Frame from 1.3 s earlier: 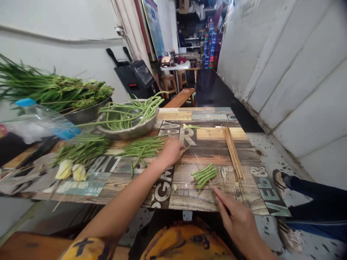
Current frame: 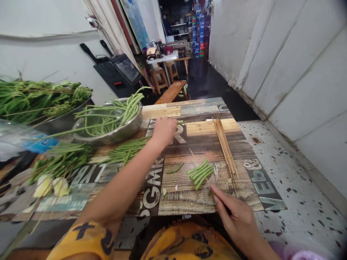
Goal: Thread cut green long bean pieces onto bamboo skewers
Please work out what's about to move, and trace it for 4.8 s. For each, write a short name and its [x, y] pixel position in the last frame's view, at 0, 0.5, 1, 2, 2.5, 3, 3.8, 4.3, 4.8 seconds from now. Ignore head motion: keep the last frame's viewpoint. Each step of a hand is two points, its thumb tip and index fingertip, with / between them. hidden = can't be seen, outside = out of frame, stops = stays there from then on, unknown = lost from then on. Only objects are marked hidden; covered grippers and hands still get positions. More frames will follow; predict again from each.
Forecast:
bamboo skewer loaded with green bean pieces: [201, 173] [196, 192] [195, 193] [191, 193] [191, 194] [191, 194] [190, 194] [189, 193] [189, 192]
cut green bean piece: [179, 123] [164, 143] [143, 170] stops
left hand: [175, 127]/[175, 128] [164, 168]/[166, 163] [175, 171]/[178, 170] [173, 171]/[176, 172] stops
right hand: [218, 200]/[210, 186] [219, 221]/[206, 204] [216, 223]/[205, 205] [213, 221]/[200, 203] [214, 222]/[201, 204] [213, 221]/[201, 204] [213, 222]/[202, 205] [215, 221]/[201, 205] [213, 220]/[200, 203]

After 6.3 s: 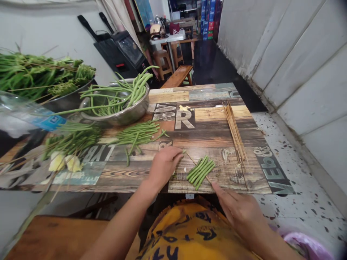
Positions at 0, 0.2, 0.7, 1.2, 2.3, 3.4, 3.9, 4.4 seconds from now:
bamboo skewer loaded with green bean pieces: [201, 172] [202, 173] [198, 175] [199, 176] [199, 177] [199, 178] [198, 178] [191, 165]
left hand: [179, 152]/[181, 151] [162, 145]/[164, 143] [179, 158]/[181, 157] [178, 158]/[181, 157] [179, 159]/[183, 158] [180, 159]/[183, 159] [180, 159]/[184, 158] [180, 160]/[187, 159]
right hand: [223, 197]/[211, 182] [225, 200]/[212, 183] [221, 200]/[210, 185] [222, 202]/[211, 187] [224, 203]/[212, 187] [225, 204]/[212, 189] [225, 203]/[211, 189] [210, 188]/[199, 176]

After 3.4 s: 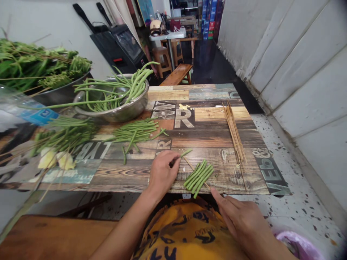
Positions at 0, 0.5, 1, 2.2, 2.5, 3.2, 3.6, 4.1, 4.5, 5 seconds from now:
bamboo skewer loaded with green bean pieces: [198, 178] [197, 178] [190, 164] [188, 163] [188, 163] [189, 164] [189, 163] [188, 163] [198, 160] [203, 174]
cut green bean piece: [183, 155] [183, 155] [185, 157] [184, 158] [184, 158] [185, 158] [184, 158] [184, 157] [193, 154] [197, 168]
cut green bean piece: hidden hidden hidden hidden hidden hidden hidden hidden [163, 156] [186, 155]
left hand: [179, 158]/[182, 158] [179, 158]/[183, 158] [180, 159]/[186, 159] [163, 173]/[178, 165] [164, 174]/[178, 167] [166, 179]/[182, 172] [151, 166]/[162, 155] [131, 146]/[133, 144] [159, 157]/[163, 152] [181, 156]/[184, 154]
right hand: [224, 205]/[211, 189] [224, 204]/[210, 189] [209, 189]/[198, 176] [204, 183]/[197, 174] [205, 184]/[197, 174] [204, 184]/[197, 175] [206, 183]/[198, 174] [207, 184]/[198, 174] [216, 188]/[207, 174] [224, 203]/[213, 187]

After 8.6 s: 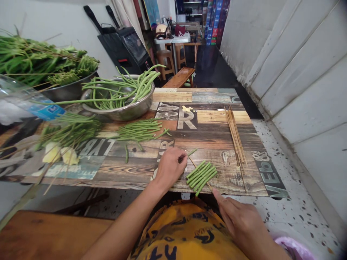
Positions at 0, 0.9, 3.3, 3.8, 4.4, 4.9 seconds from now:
bamboo skewer loaded with green bean pieces: [202, 177] [199, 174] [92, 135] [89, 140] stops
left hand: [186, 156]/[188, 159] [186, 157]/[189, 161] [97, 142]/[90, 129] [116, 150]/[115, 139] [158, 148]/[159, 135] [156, 123]/[146, 120]
right hand: [225, 205]/[212, 190] [225, 202]/[210, 187] [209, 201]/[200, 193] unknown

